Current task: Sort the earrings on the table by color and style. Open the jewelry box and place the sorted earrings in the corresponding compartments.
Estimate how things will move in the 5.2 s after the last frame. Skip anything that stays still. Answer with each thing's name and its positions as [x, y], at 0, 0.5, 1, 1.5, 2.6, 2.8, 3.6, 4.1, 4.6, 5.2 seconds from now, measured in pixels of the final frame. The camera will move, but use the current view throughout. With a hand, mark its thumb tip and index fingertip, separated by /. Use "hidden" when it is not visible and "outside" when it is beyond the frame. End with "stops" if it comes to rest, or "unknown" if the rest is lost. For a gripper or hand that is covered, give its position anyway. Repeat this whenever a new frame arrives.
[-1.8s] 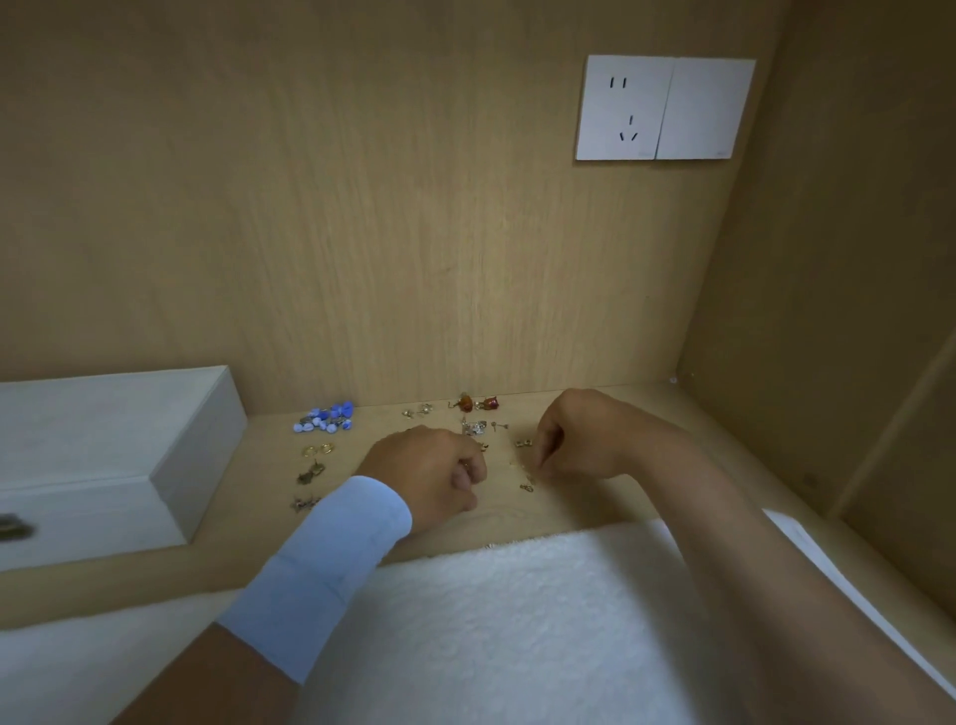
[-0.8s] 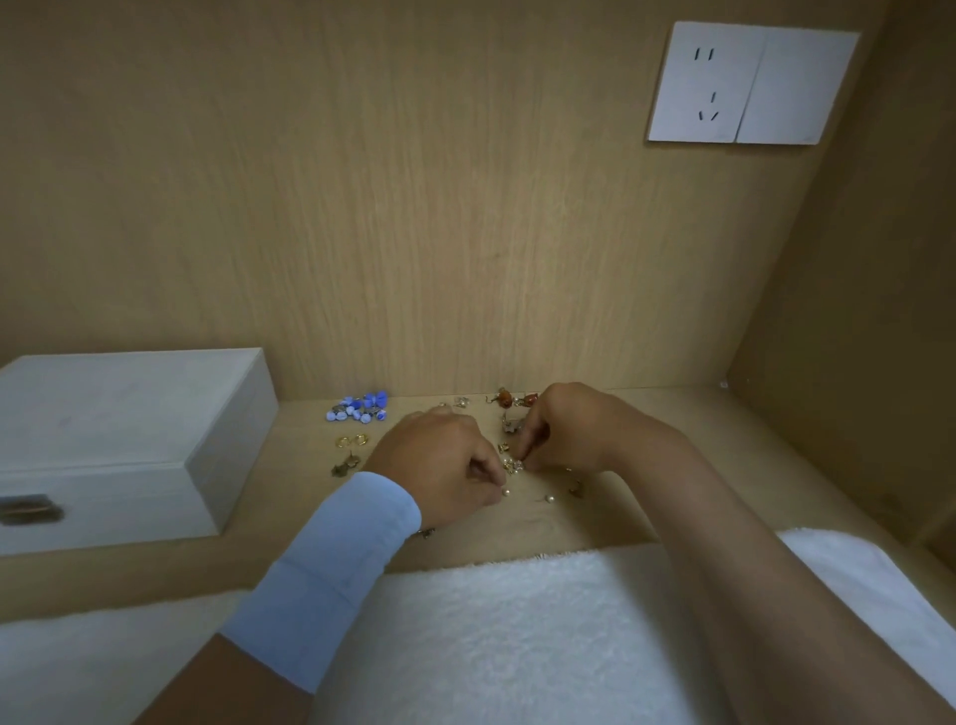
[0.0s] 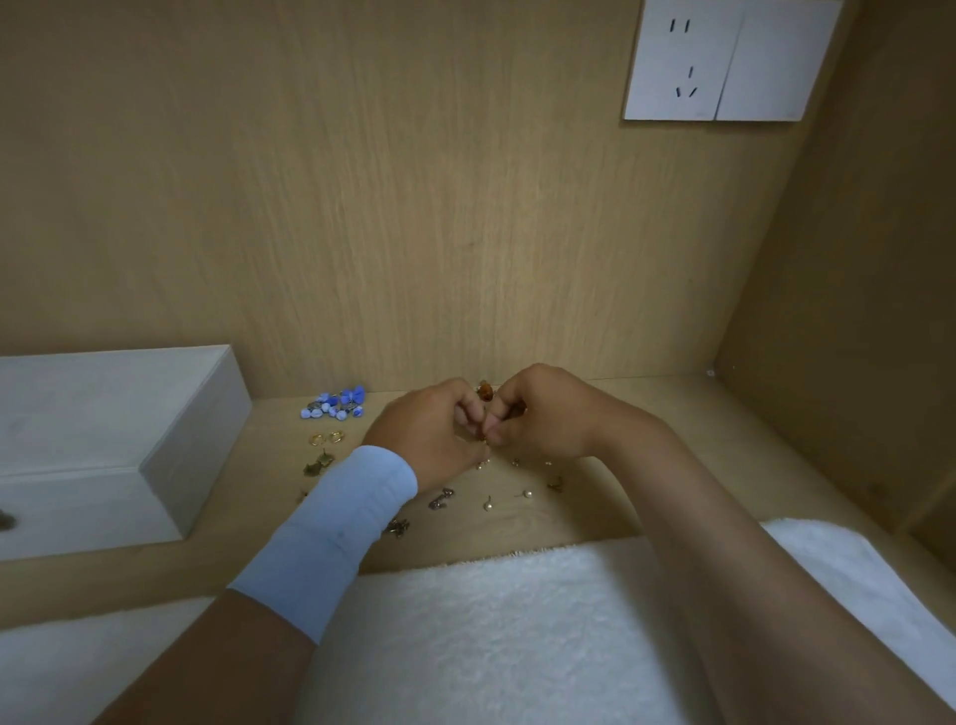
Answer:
white jewelry box: [108, 445] [108, 445] [108, 445] [108, 445] [108, 445] [108, 445] [108, 445] [80, 439] [66, 447] [23, 465]
left hand: [492, 449]/[484, 423] [478, 463]/[490, 457] [520, 503]/[526, 495] [469, 383]/[464, 356] [363, 484]/[366, 476] [373, 490]/[370, 479] outside outside outside [19, 522]/[23, 484]
right hand: [489, 437]/[483, 439] [512, 467]/[504, 460] [542, 490]/[537, 481] [467, 357]/[471, 360] [378, 501]/[366, 495] [378, 504]/[368, 490] [17, 494]/[17, 402] [46, 509]/[41, 417] [32, 486]/[44, 404] [76, 415]/[5, 354]

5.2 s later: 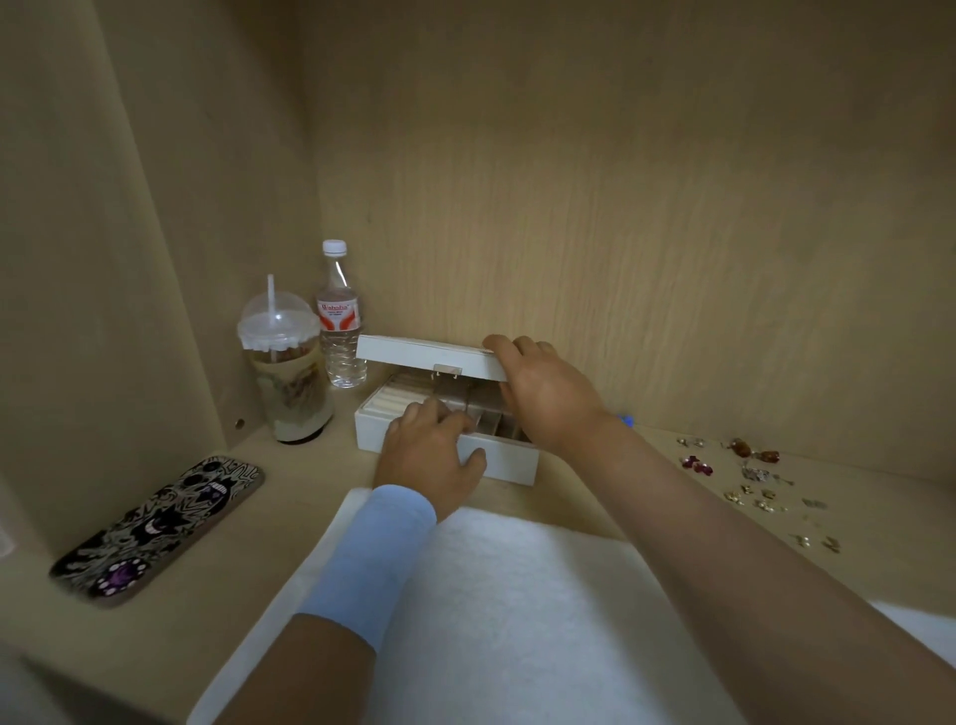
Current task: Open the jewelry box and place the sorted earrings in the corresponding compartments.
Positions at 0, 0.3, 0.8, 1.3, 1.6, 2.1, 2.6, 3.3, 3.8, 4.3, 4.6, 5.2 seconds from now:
white jewelry box: [448, 411] [453, 408] [475, 397] [467, 393] stops
blue flower earring: [627, 422] [627, 422] [627, 422] [627, 422] [627, 422] [623, 426] [620, 394] [510, 404] [443, 397] [424, 428] [417, 420] [415, 440]
blue flower earring: [601, 424] [601, 424] [601, 424] [601, 424] [601, 424] [612, 425] [606, 393] [466, 434] [402, 401] [406, 382] [418, 377] [418, 387]
left hand: [481, 443]/[473, 422] [488, 431]/[474, 443] [516, 351]/[506, 299] [557, 369]/[566, 350] [596, 403]/[612, 401] [600, 422]/[598, 420] [596, 364]/[599, 364] [500, 399]/[502, 405] [416, 352]/[420, 354] [401, 386]/[410, 348] [418, 381]/[414, 345] [422, 378]/[418, 353]
right hand: [514, 389]/[490, 346] [551, 362]/[522, 329] [544, 366]/[539, 296] [580, 385]/[564, 364] [645, 425]/[627, 401] [635, 427]/[624, 426] [634, 387]/[616, 364] [519, 393]/[512, 369] [448, 390]/[441, 386] [428, 416]/[420, 416] [421, 410]/[415, 412] [420, 434]/[427, 426]

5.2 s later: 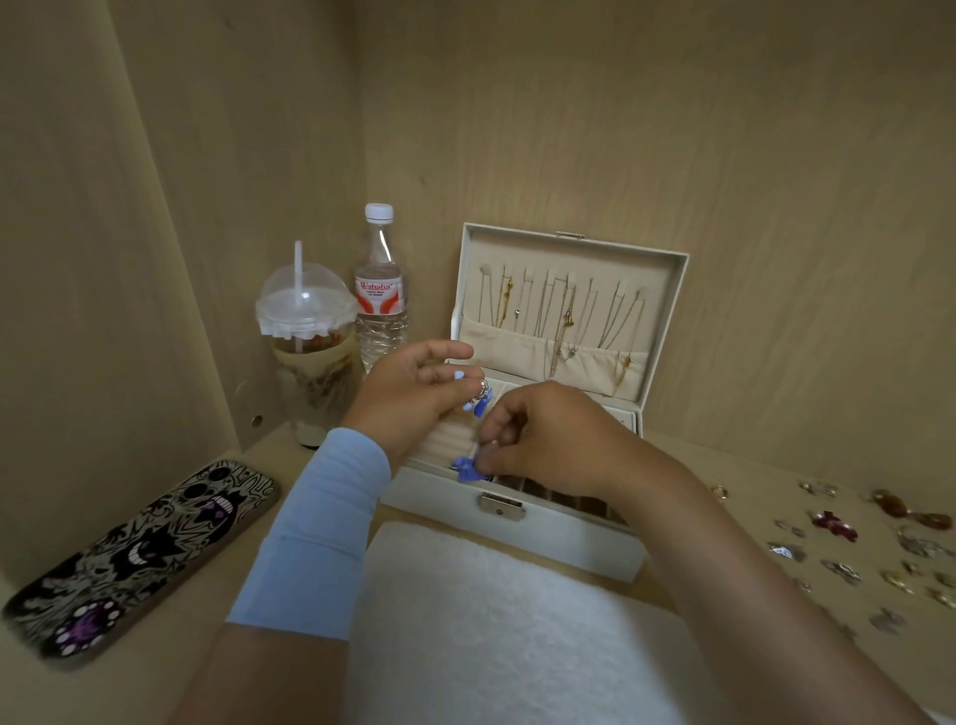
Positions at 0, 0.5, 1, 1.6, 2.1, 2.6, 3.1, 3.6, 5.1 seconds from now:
blue flower earring: [469, 469] [476, 467] [480, 433] [483, 448] [484, 461] [484, 461] [477, 464] [489, 465] hidden
blue flower earring: [476, 399] [513, 406] [517, 416] [515, 411] [514, 407] [516, 411] [519, 414] [521, 417] [485, 456]
left hand: [481, 386]/[478, 353] [490, 435]/[492, 417] [480, 421]/[480, 421] [476, 429]/[484, 418] [474, 456]/[483, 443] [477, 464]/[485, 452] [468, 440]/[474, 448] [483, 465]/[493, 454] [475, 446]/[475, 429]
right hand: [475, 460]/[483, 449] [518, 398]/[514, 399] [521, 415]/[491, 389] [479, 433]/[476, 433] [483, 459]/[487, 465] [490, 451]/[492, 452] [496, 449]/[471, 458] [528, 410]/[527, 399] [488, 442]/[477, 434]

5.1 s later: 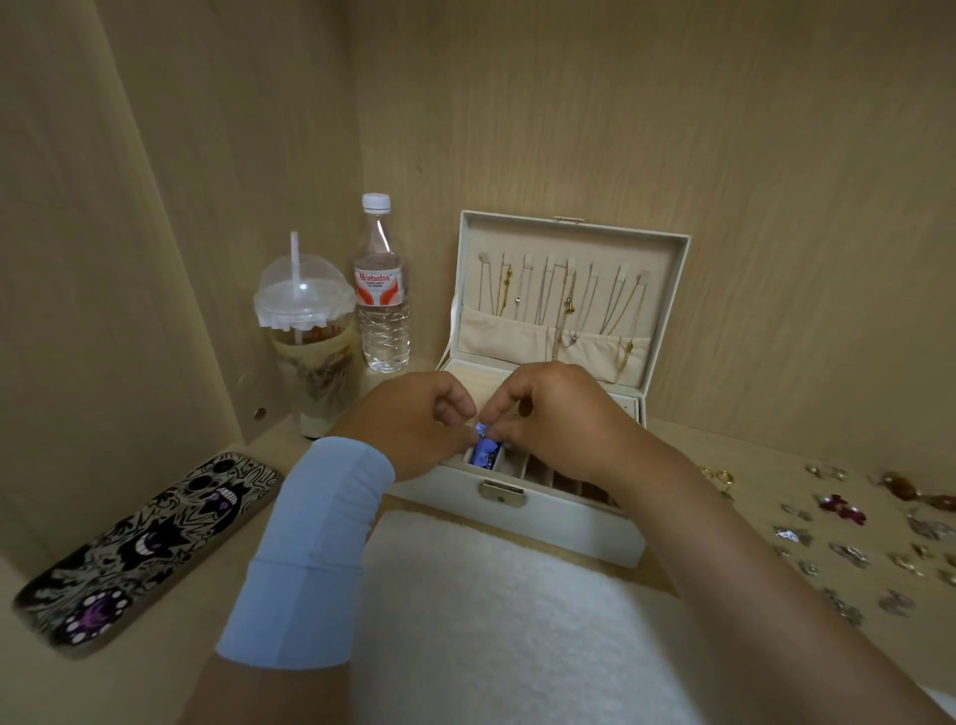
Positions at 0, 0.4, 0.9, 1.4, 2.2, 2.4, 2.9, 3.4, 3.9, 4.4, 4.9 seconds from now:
bronze stud earring: hidden hidden hidden hidden hidden hidden [731, 498] [715, 465] [698, 429] [604, 387] [511, 346]
bronze stud earring: hidden hidden hidden hidden hidden hidden [719, 503] [705, 465] [690, 422] hidden hidden
left hand: [475, 434]/[475, 418] [476, 425]/[482, 436] [480, 416]/[487, 426] [483, 433]/[499, 433] [478, 414]/[491, 420] [514, 392]/[532, 387] [721, 471]/[736, 475] [720, 498]/[715, 496] [677, 417]/[691, 414] [596, 397]/[603, 399] [506, 359]/[515, 359]
right hand: [488, 430]/[477, 422] [505, 432]/[505, 431] [495, 436]/[480, 442] [514, 403]/[494, 394] [508, 430]/[496, 433] [574, 397]/[557, 395] [755, 489]/[722, 477] [735, 503]/[739, 494] [707, 438]/[692, 430] [598, 392]/[584, 372] [515, 351]/[509, 340]

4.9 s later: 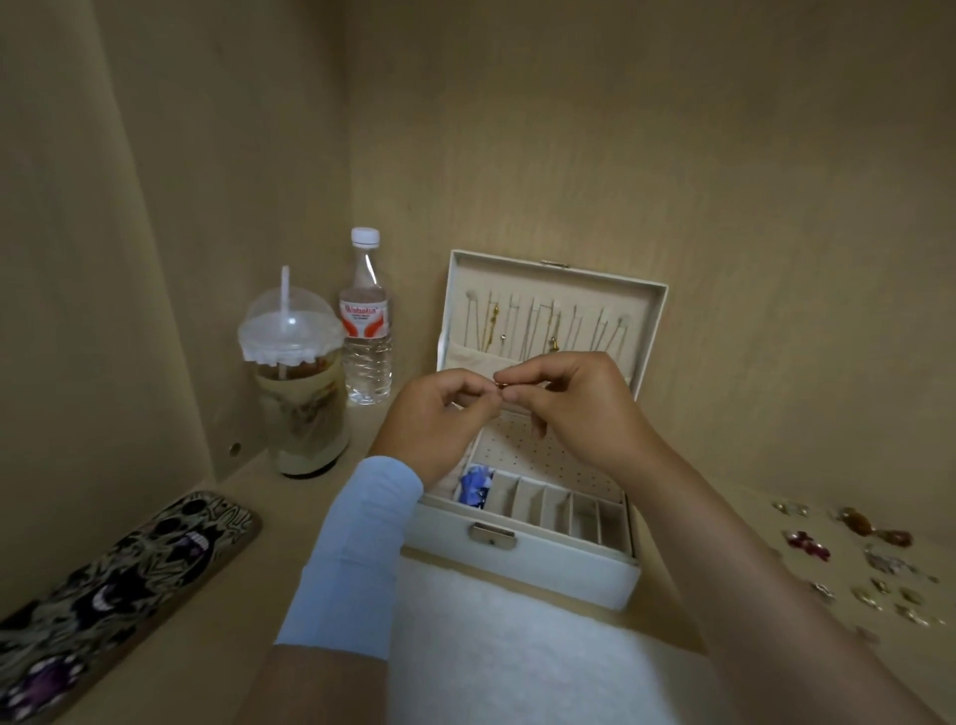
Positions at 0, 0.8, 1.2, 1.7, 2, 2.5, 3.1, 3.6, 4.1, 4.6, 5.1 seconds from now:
bronze stud earring: [502, 386] [498, 405] [495, 414] [497, 417] stops
bronze stud earring: hidden hidden hidden [504, 371] [503, 370] [503, 373] [503, 420] [509, 420] [509, 425] stops
left hand: [497, 399]/[506, 400] [481, 368]/[481, 386] [484, 375]/[491, 379] [502, 379]/[506, 367] [496, 370]/[507, 373] [497, 372]/[514, 393] [491, 427]/[499, 417] [495, 423]/[510, 410] [496, 423]/[509, 408] [506, 391]/[518, 378] [699, 483]/[699, 476]
right hand: [506, 391]/[500, 380] [499, 410]/[507, 410] [500, 412]/[501, 415] [508, 390]/[504, 365] [505, 380]/[500, 360] [505, 384]/[502, 354] [506, 417]/[509, 415] [513, 416]/[508, 419] [521, 424]/[510, 425] [598, 405]/[586, 405] [703, 505]/[692, 495]

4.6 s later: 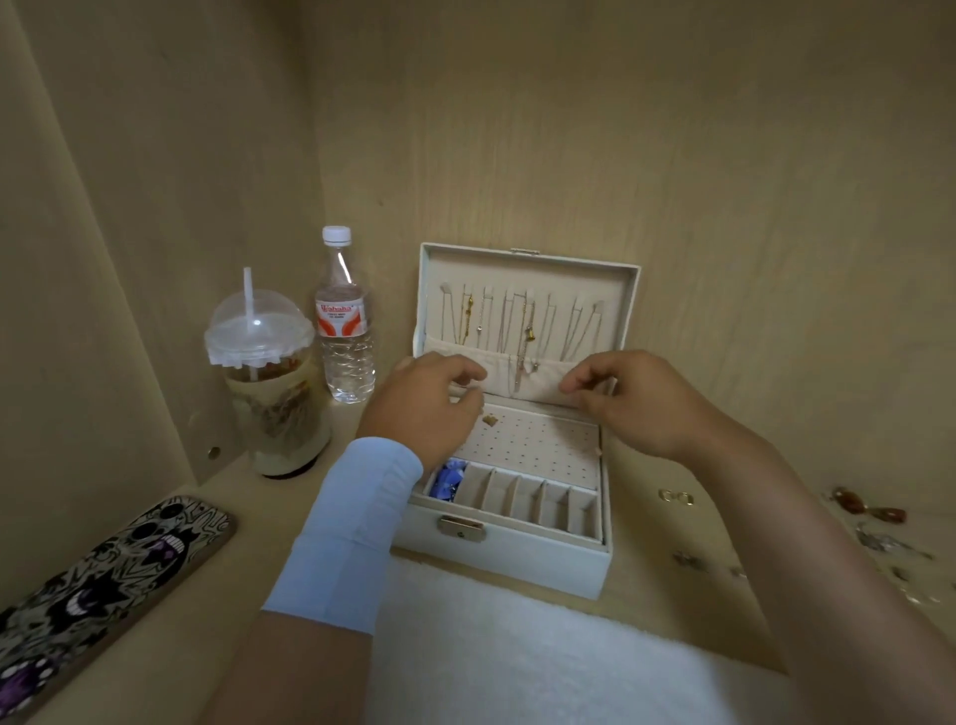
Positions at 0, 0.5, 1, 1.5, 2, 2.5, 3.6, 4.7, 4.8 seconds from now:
pair of gold hoop earrings: [677, 498] [677, 498] [680, 502] [632, 445] [579, 506] [585, 518] stops
pair of dark silver earrings: [689, 561] [689, 561] [689, 561] [689, 561] [689, 561] [689, 561] [662, 473] [509, 387] [485, 378]
left hand: [475, 383]/[489, 369] [676, 467]/[679, 460] [656, 483]/[659, 486] [633, 442]/[633, 436] [579, 503]/[587, 502] [606, 492]/[599, 497] [672, 462]/[672, 458] [504, 392]/[511, 398] [478, 382]/[487, 391]
right hand: [572, 392]/[559, 393] [685, 489]/[676, 479] [692, 507]/[703, 505] [645, 456]/[644, 459] [587, 496]/[579, 503] [619, 482]/[609, 487] [692, 497]/[687, 498] [508, 396]/[502, 378] [486, 387]/[480, 369]

